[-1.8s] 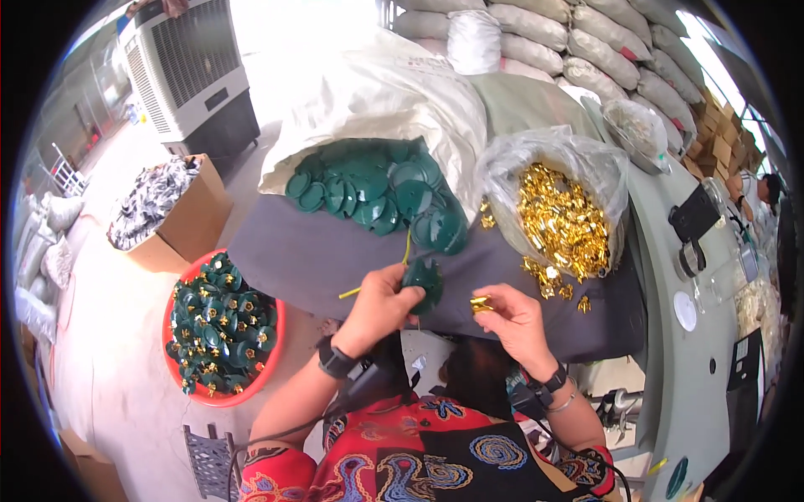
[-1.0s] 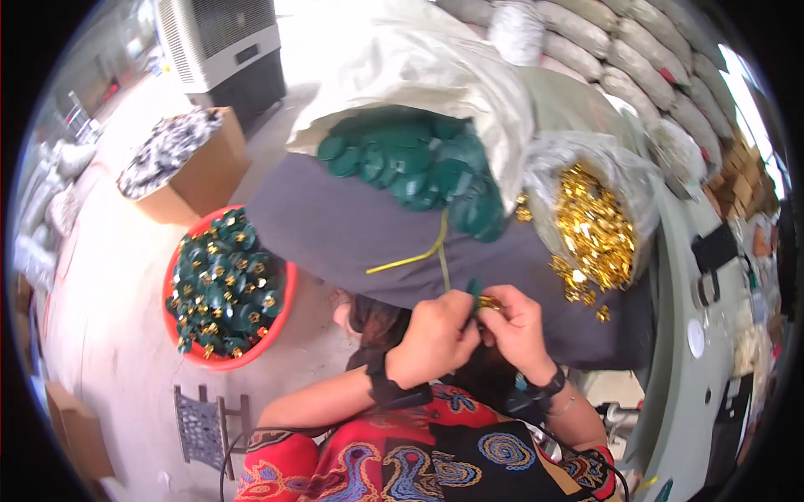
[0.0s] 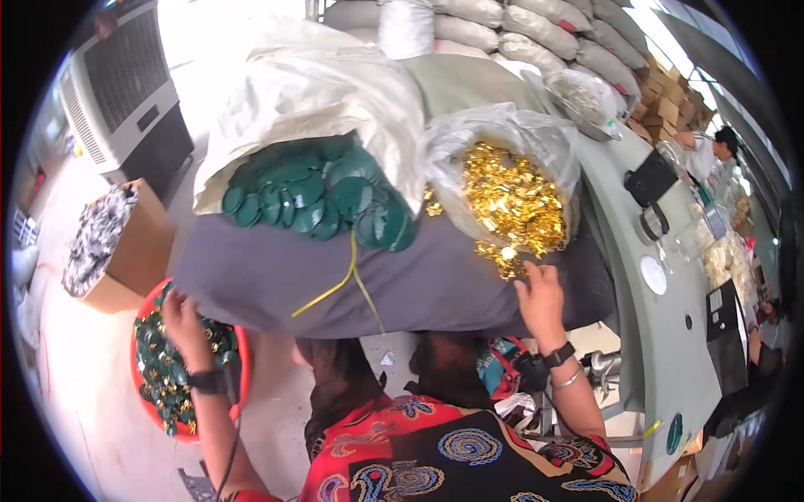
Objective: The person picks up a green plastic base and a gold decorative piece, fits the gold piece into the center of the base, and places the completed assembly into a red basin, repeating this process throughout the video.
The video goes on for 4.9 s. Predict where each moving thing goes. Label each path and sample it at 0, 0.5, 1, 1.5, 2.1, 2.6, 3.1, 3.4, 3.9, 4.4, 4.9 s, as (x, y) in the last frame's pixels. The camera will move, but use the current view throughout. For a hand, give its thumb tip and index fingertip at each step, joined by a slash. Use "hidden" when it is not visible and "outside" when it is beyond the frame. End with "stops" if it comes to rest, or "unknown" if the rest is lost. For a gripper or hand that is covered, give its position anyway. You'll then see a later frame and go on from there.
green plastic base: hidden hidden hidden (325, 217) (385, 295) (394, 319) (368, 348) (186, 329) hidden hidden hidden
gold decorative piece: hidden hidden (503, 273) (490, 277) (426, 296) (415, 324) (386, 345) (184, 318) hidden hidden hidden
gold decorative piece: hidden hidden hidden hidden hidden (448, 279) (448, 279) (448, 279) (450, 280) (461, 293) (464, 296)
left hand: (188, 300)/(178, 287) (308, 223)/(298, 216) (331, 234)/(317, 227) (339, 234)/(312, 216) (374, 302)/(377, 296) (402, 338)/(401, 328) (367, 356)/(352, 354) (182, 334)/(185, 335) (271, 262)/(267, 247) (321, 228)/(319, 192) (316, 232)/(309, 202)
right hand: (516, 285)/(524, 264) (498, 273)/(509, 260) (502, 282)/(507, 268) (488, 289)/(494, 270) (429, 308)/(423, 286) (418, 335)/(412, 312) (397, 346)/(389, 337) (465, 273)/(465, 248) (459, 283)/(453, 266) (463, 296)/(455, 280) (461, 302)/(460, 287)

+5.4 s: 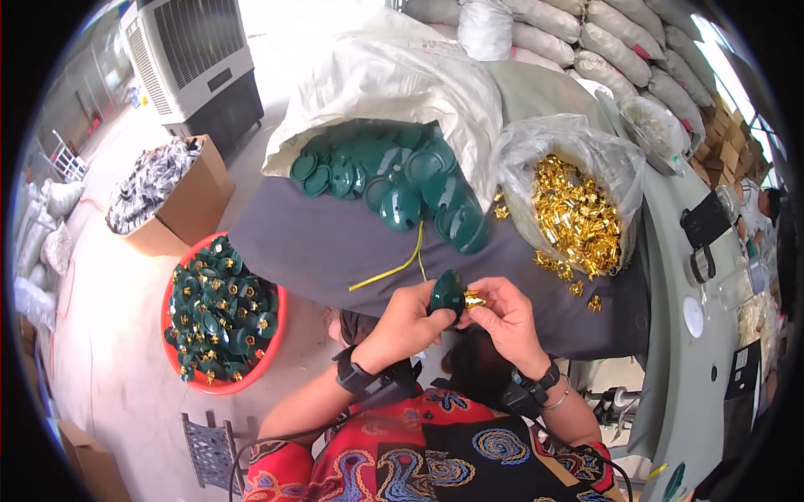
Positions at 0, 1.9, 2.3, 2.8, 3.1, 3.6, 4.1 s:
green plastic base: hidden hidden hidden (396, 227) (391, 249) (389, 262) (445, 302)
gold decorative piece: hidden hidden hidden (546, 260) (538, 270) (510, 286) (468, 307)
left hand: (452, 314)/(457, 305) (307, 243)/(303, 225) (403, 210)/(399, 180) (402, 245)/(383, 230) (394, 261)/(374, 261) (395, 270)/(399, 270) (447, 318)/(453, 309)
right hand: (473, 308)/(471, 288) (522, 297)/(525, 288) (548, 294)/(558, 273) (549, 272)/(553, 265) (533, 277)/(541, 262) (495, 299)/(497, 297) (465, 317)/(462, 299)

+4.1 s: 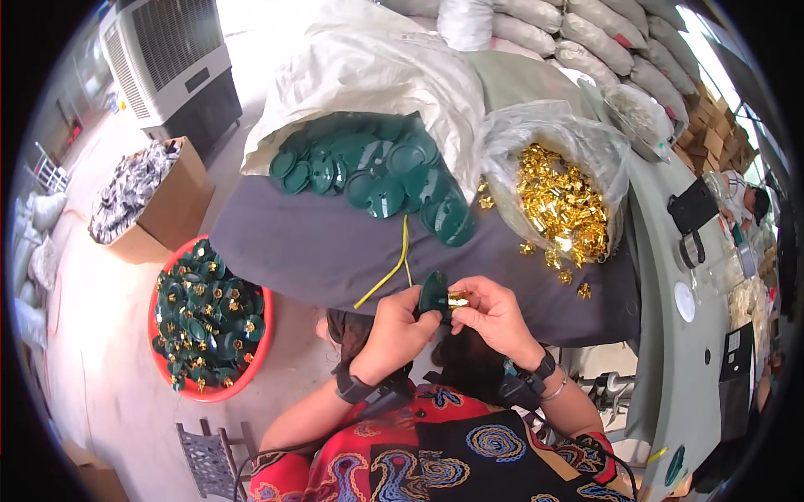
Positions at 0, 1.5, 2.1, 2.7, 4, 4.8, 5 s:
green plastic base: (433, 296) (338, 323) (233, 358) (242, 347) hidden hidden hidden
gold decorative piece: (457, 300) (354, 333) (230, 356) (244, 343) hidden hidden hidden
green plastic base: hidden hidden hidden hidden hidden (405, 255) (426, 293)
gold decorative piece: hidden hidden hidden hidden hidden (483, 278) (453, 297)
left hand: (436, 313)/(442, 303) (336, 334)/(335, 320) (234, 363)/(229, 358) (237, 367)/(237, 369) (374, 210)/(376, 194) (405, 271)/(407, 266) (429, 311)/(436, 299)
right hand: (455, 311)/(451, 293) (358, 340)/(330, 314) (381, 336)/(359, 308) (449, 304)/(442, 291) (523, 254)/(529, 246) (483, 291)/(481, 270) (452, 307)/(451, 287)

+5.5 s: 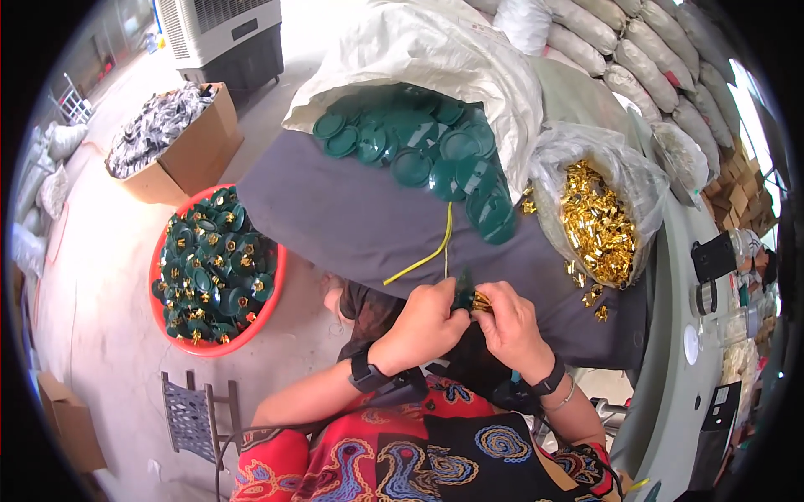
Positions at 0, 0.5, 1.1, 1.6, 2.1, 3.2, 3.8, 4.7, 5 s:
green plastic base: (464, 294) (408, 291) (374, 298) (261, 372) hidden hidden hidden hidden hidden
gold decorative piece: (481, 301) (423, 297) (395, 307) (267, 381) hidden hidden hidden hidden hidden
green plastic base: hidden hidden hidden hidden hidden (486, 214) (448, 234) (473, 301) (472, 304)
gold decorative piece: hidden hidden hidden hidden hidden hidden (568, 273) (493, 310) (486, 305)
left hand: (460, 310)/(463, 298) (407, 305)/(402, 297) (380, 317)/(384, 304) (259, 385)/(261, 383) outside (482, 234)/(479, 207) (453, 249)/(442, 249) (471, 314)/(470, 309) (473, 322)/(464, 317)
right hand: (476, 313)/(480, 290) (434, 298)/(427, 294) (402, 318)/(391, 296) (406, 281)/(403, 241) (407, 273)/(401, 246) (569, 294)/(581, 284) (565, 285)/(571, 273) (485, 318)/(493, 300) (477, 315)/(483, 302)

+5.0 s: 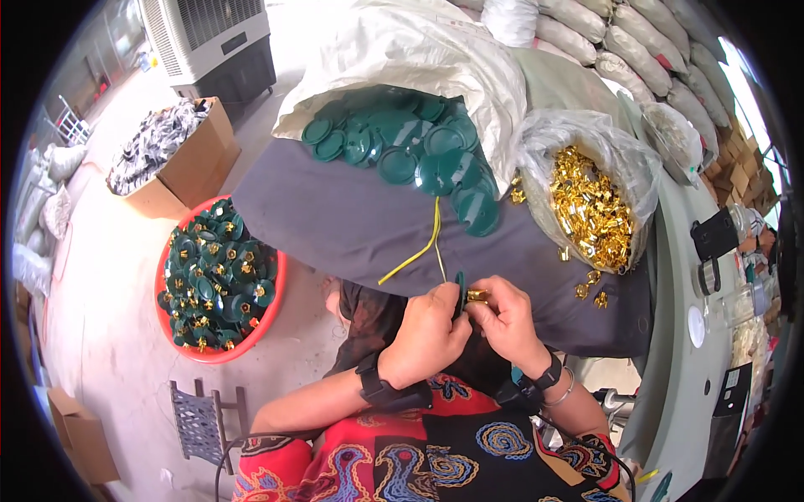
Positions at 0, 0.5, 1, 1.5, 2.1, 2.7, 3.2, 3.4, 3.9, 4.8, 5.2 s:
green plastic base: (460, 295) (277, 249) hidden hidden hidden hidden hidden hidden hidden hidden hidden
gold decorative piece: (476, 296) (283, 245) hidden hidden hidden hidden hidden hidden hidden hidden hidden
green plastic base: hidden hidden hidden (458, 197) (453, 206) (487, 276) (490, 293) (490, 301) (358, 249) (450, 293) (434, 285)
gold decorative piece: hidden hidden hidden (523, 266) (522, 275) (522, 286) (508, 305) (500, 308) (365, 255) (464, 294) (446, 299)
left hand: (462, 313)/(453, 308) (273, 260)/(277, 254) (349, 225)/(349, 207) (451, 208)/(451, 178) (448, 224)/(444, 202) (482, 282)/(485, 274) (489, 307)/(482, 305) (486, 314)/(481, 311) (358, 269)/(371, 258) (447, 322)/(452, 302) (435, 304)/(433, 303)
right hand: (468, 306)/(473, 293) (505, 284)/(516, 267) (564, 281)/(573, 280) (518, 275)/(528, 267) (522, 275)/(527, 274) (515, 296)/(518, 277) (503, 315)/(510, 293) (496, 316)/(502, 299) (507, 279)/(513, 264) (463, 299)/(462, 296) (443, 309)/(450, 286)

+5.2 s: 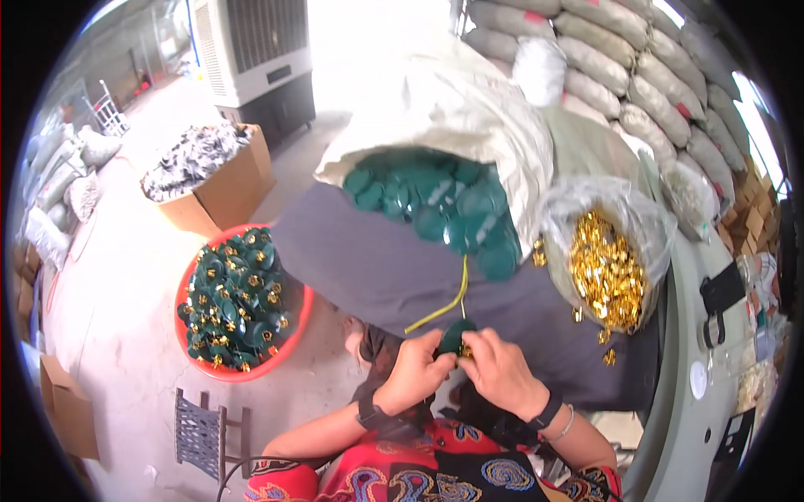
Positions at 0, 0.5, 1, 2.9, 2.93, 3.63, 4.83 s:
green plastic base: (456, 338) (457, 346) (377, 326) hidden hidden hidden hidden
gold decorative piece: (466, 351) (472, 344) (377, 337) hidden hidden hidden hidden
green plastic base: hidden hidden hidden (454, 234) (454, 237) (476, 348) (259, 274)
gold decorative piece: hidden hidden hidden (571, 315) (572, 315) (496, 355) (254, 265)
left hand: (455, 355)/(453, 354) (455, 361)/(447, 363) (361, 339)/(369, 338) (455, 251)/(444, 239) (456, 254)/(447, 246) (477, 368)/(480, 359) (248, 275)/(253, 279)
right hand: (462, 360)/(471, 340) (467, 348)/(474, 337) (545, 314)/(559, 308) (564, 317)/(571, 309) (565, 317)/(573, 309) (489, 363)/(492, 343) (616, 347)/(631, 340)

